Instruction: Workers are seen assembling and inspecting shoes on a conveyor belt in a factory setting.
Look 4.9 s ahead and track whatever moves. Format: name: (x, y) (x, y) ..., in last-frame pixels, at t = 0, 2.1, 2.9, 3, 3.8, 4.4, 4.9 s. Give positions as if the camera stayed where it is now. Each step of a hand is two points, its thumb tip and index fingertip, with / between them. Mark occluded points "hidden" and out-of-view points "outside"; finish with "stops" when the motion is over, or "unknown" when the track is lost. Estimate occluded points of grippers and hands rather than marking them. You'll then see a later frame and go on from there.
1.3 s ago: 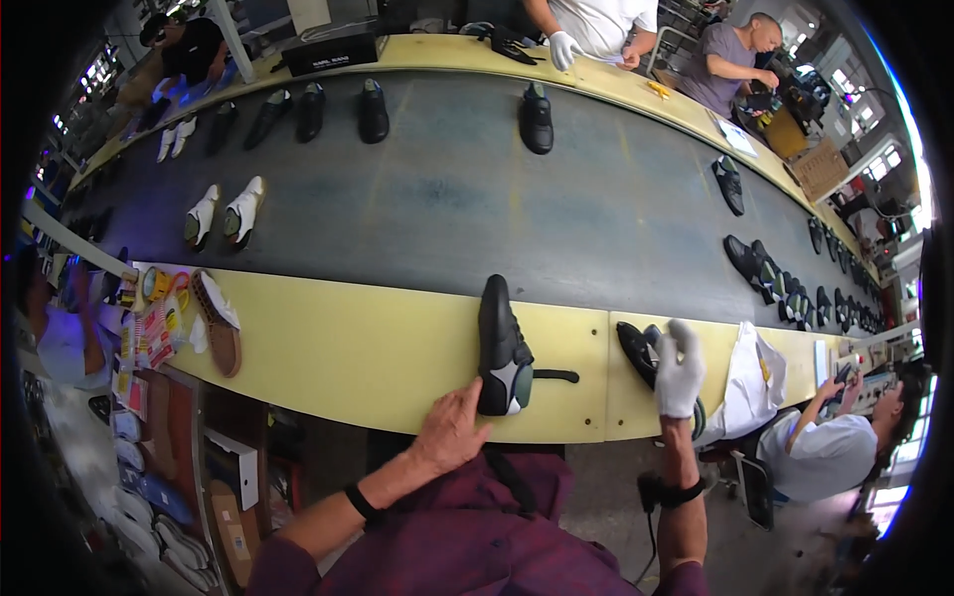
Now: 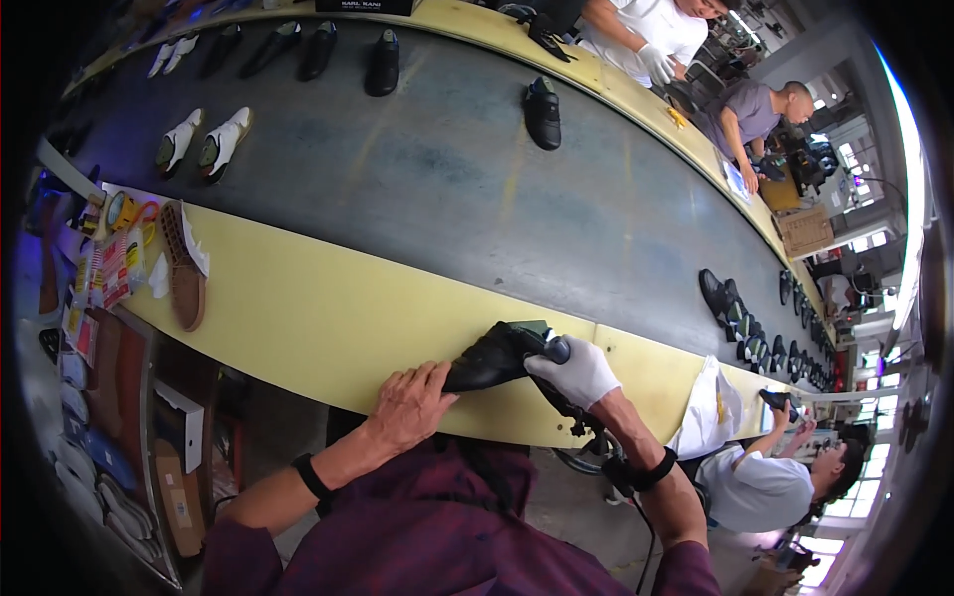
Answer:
black sneaker: (492, 359) (510, 352) (497, 322) (490, 316) (473, 333) (476, 327) (480, 329)
handheld steam iron: (558, 378) (624, 368) (620, 367) (619, 365) (604, 367) (522, 360) (521, 344)
left hand: (451, 399)/(447, 362) (495, 339)/(470, 323) (491, 369)/(494, 309) (520, 379)/(486, 312) (458, 378)/(440, 323) (458, 379)/(441, 326) (461, 388)/(440, 357)
right hand: (531, 361)/(548, 359) (610, 356)/(616, 361) (617, 346)/(630, 348) (617, 344)/(629, 346) (588, 368)/(602, 367) (494, 355)/(519, 359) (495, 343)/(519, 354)

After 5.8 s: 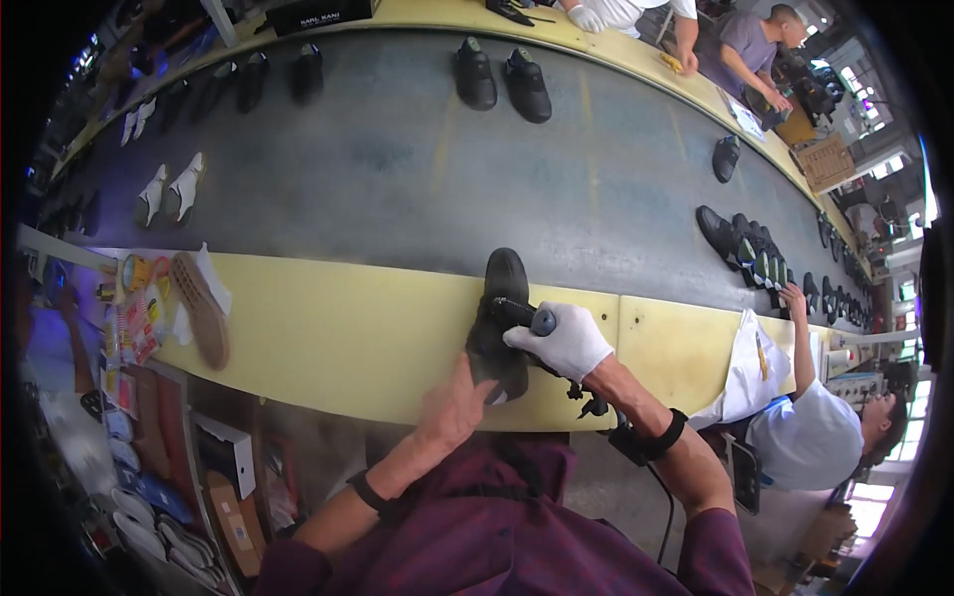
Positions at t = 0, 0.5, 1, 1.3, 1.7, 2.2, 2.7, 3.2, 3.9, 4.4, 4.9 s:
black sneaker: (499, 325) (494, 323) (505, 337) (522, 338) (530, 338) (506, 359) (520, 353) (518, 346) (531, 341) (535, 355) (535, 359)
handheld steam iron: (540, 331) (536, 329) (645, 321) (673, 330) stops
curved black strip tool: (561, 362) (561, 362) (561, 362) hidden hidden hidden hidden hidden hidden (530, 303) (530, 294)
left hand: (489, 387)/(460, 360) (483, 380)/(457, 358) (512, 393)/(478, 378) (527, 395)/(507, 379) (512, 352)/(556, 323) (495, 375)/(514, 340) (513, 370)/(513, 325) (522, 347)/(524, 305) (533, 346)/(518, 316) (524, 377)/(523, 329) (541, 375)/(519, 324)
right hand: (510, 336)/(540, 342) (507, 333)/(534, 337) (622, 325)/(633, 316) (559, 367)/(583, 324) (521, 373)/(541, 345) (520, 387)/(521, 347) (540, 379)/(546, 326) (540, 359)/(536, 322) (554, 343)/(543, 321) (523, 279)/(530, 269) (524, 290)/(525, 301)

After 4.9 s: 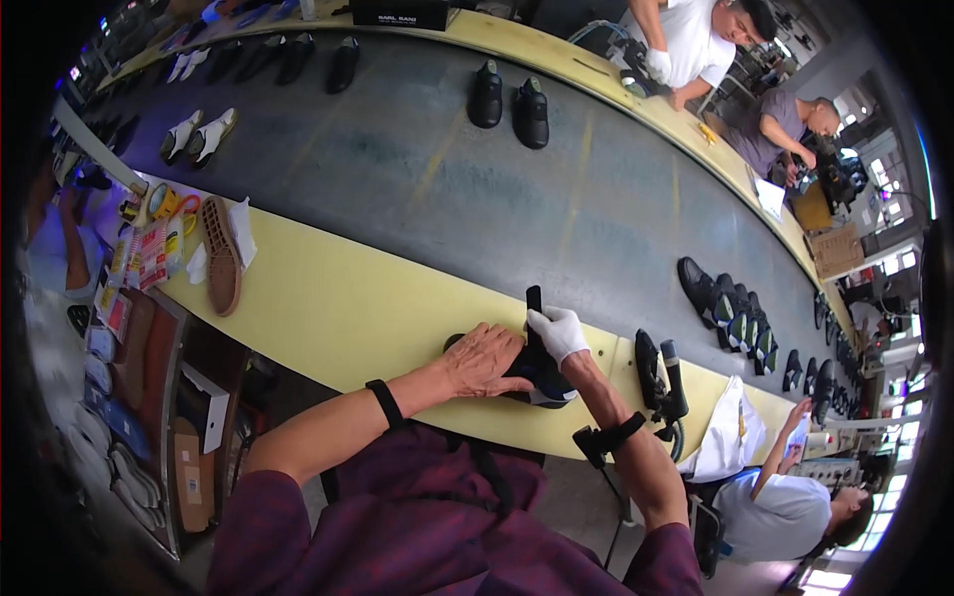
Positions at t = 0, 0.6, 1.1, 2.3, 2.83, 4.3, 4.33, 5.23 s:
black sneaker: (528, 375) (510, 371) (511, 366) (466, 329) (476, 363) (346, 175) stops
curved black strip tool: (534, 316) (526, 335) hidden (550, 384) stops
black sneaker: (699, 289) (699, 289) (699, 289) (699, 289) (699, 289) (680, 272) (681, 271) (474, 333)
left hand: (531, 391)/(519, 340) (534, 369)/(512, 346) (517, 367)/(525, 332) (468, 354)/(456, 334) (480, 398)/(468, 375) (442, 304)/(431, 266) (441, 304)/(430, 266) (451, 382)/(427, 326)
right hand: (529, 311)/(528, 322) (530, 341)/(533, 337) (552, 384)/(540, 366) (483, 407)/(487, 387) (500, 363)/(509, 340) (661, 295)/(674, 301) (660, 291)/(670, 298) (447, 408)/(458, 374)

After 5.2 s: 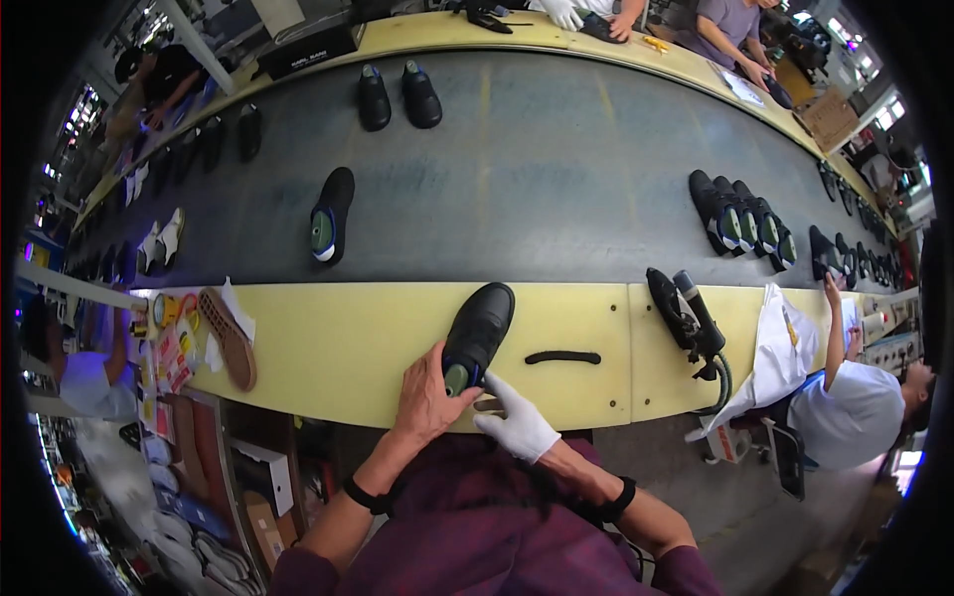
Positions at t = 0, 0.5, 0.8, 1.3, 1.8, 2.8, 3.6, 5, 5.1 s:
handheld steam iron: (684, 314) (684, 314) (673, 314) (532, 354) (534, 351) (651, 321) (660, 336) (587, 361) (588, 362)
black sneaker: (477, 335) (463, 352) (458, 352) (476, 348) (486, 350) (542, 351) (543, 369) (515, 384) (515, 384)
left hand: (479, 388)/(439, 339) (451, 378)/(444, 349) (446, 373)/(455, 358) (478, 389)/(475, 374) (479, 396)/(474, 383) (515, 374)/(520, 324) (512, 417)/(487, 378) (368, 433)/(378, 446) (349, 433)/(365, 447)
right hand: (480, 415)/(484, 377) (679, 312)/(682, 293) (666, 300)/(678, 283) (513, 370)/(537, 359) (508, 367)/(536, 360) (634, 327)/(652, 312) (641, 334)/(660, 331) (539, 370)/(573, 360) (540, 371)/(573, 360)

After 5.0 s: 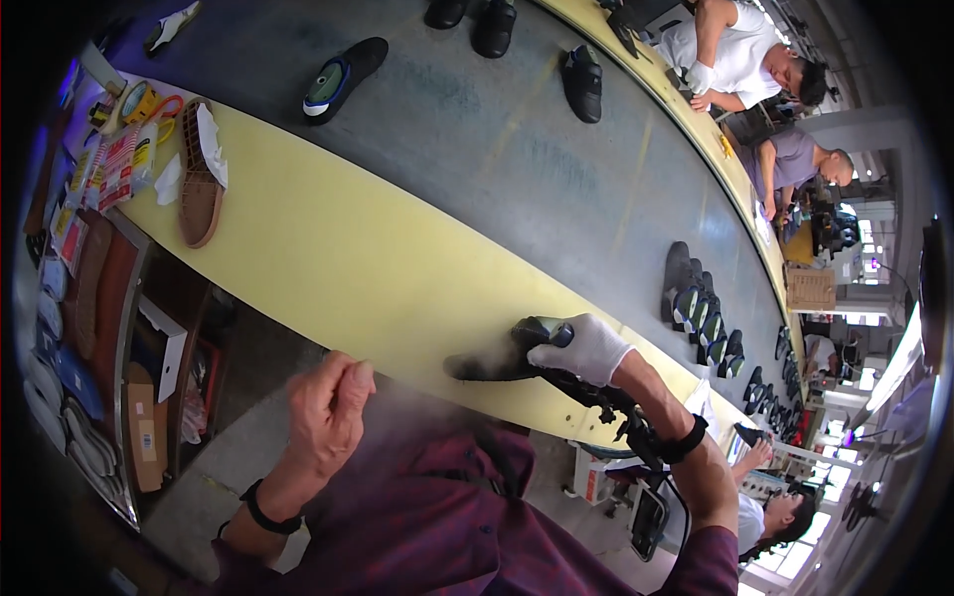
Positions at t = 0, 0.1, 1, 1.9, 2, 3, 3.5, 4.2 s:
handheld steam iron: (566, 365) (566, 366) (599, 353) (636, 383) stops
black sneaker: (499, 358) (499, 358) (534, 356) (558, 376) (564, 356) (428, 99) (394, 75) (394, 75)
black sneaker: (677, 282) (677, 282) (677, 282) (677, 282) (677, 282) (677, 282) (654, 268) (598, 228)
left hand: (369, 366)/(364, 380) (359, 364)/(355, 381) (496, 342)/(479, 335) (502, 376)/(536, 334) (501, 360)/(538, 314) (369, 131)/(375, 87) (395, 228)/(381, 184) (409, 218)/(401, 180)
right hand: (533, 357)/(556, 359) (533, 357)/(556, 359) (581, 335)/(592, 341) (540, 394)/(560, 364) (524, 387)/(544, 361) (671, 324)/(671, 321) (650, 288)/(658, 288) (598, 250)/(590, 244)

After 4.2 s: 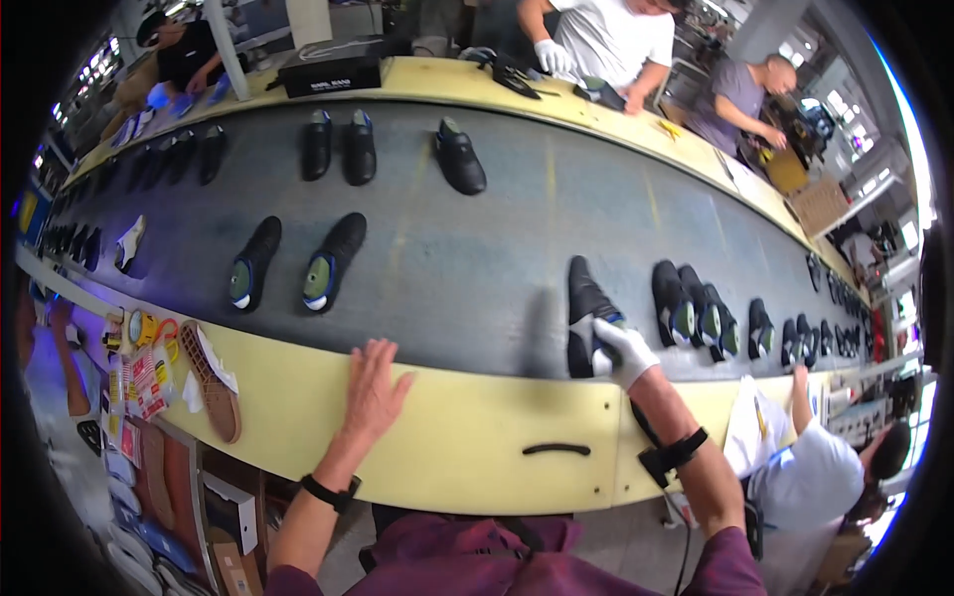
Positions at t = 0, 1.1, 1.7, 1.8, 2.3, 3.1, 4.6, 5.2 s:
handheld steam iron: (644, 423) (644, 423) (600, 441) (560, 443) (541, 440) (534, 432) (649, 412) (676, 420)
black sneaker: (590, 316) (487, 432) (489, 433) (491, 432) (499, 431) (500, 428) (543, 435) (562, 468)
left hand: (415, 378)/(395, 346) (461, 460)/(449, 434) (478, 471)/(461, 442) (478, 472)/(456, 443) (483, 479)/(465, 454) (463, 485)/(486, 468) (536, 487)/(498, 481) (544, 490)/(542, 445)
right hand: (600, 334)/(593, 328) (680, 406)/(695, 388) (578, 456)/(596, 440) (536, 466)/(557, 444) (518, 453)/(545, 446) (505, 448)/(536, 439) (625, 425)/(639, 409) (666, 422)/(675, 413)

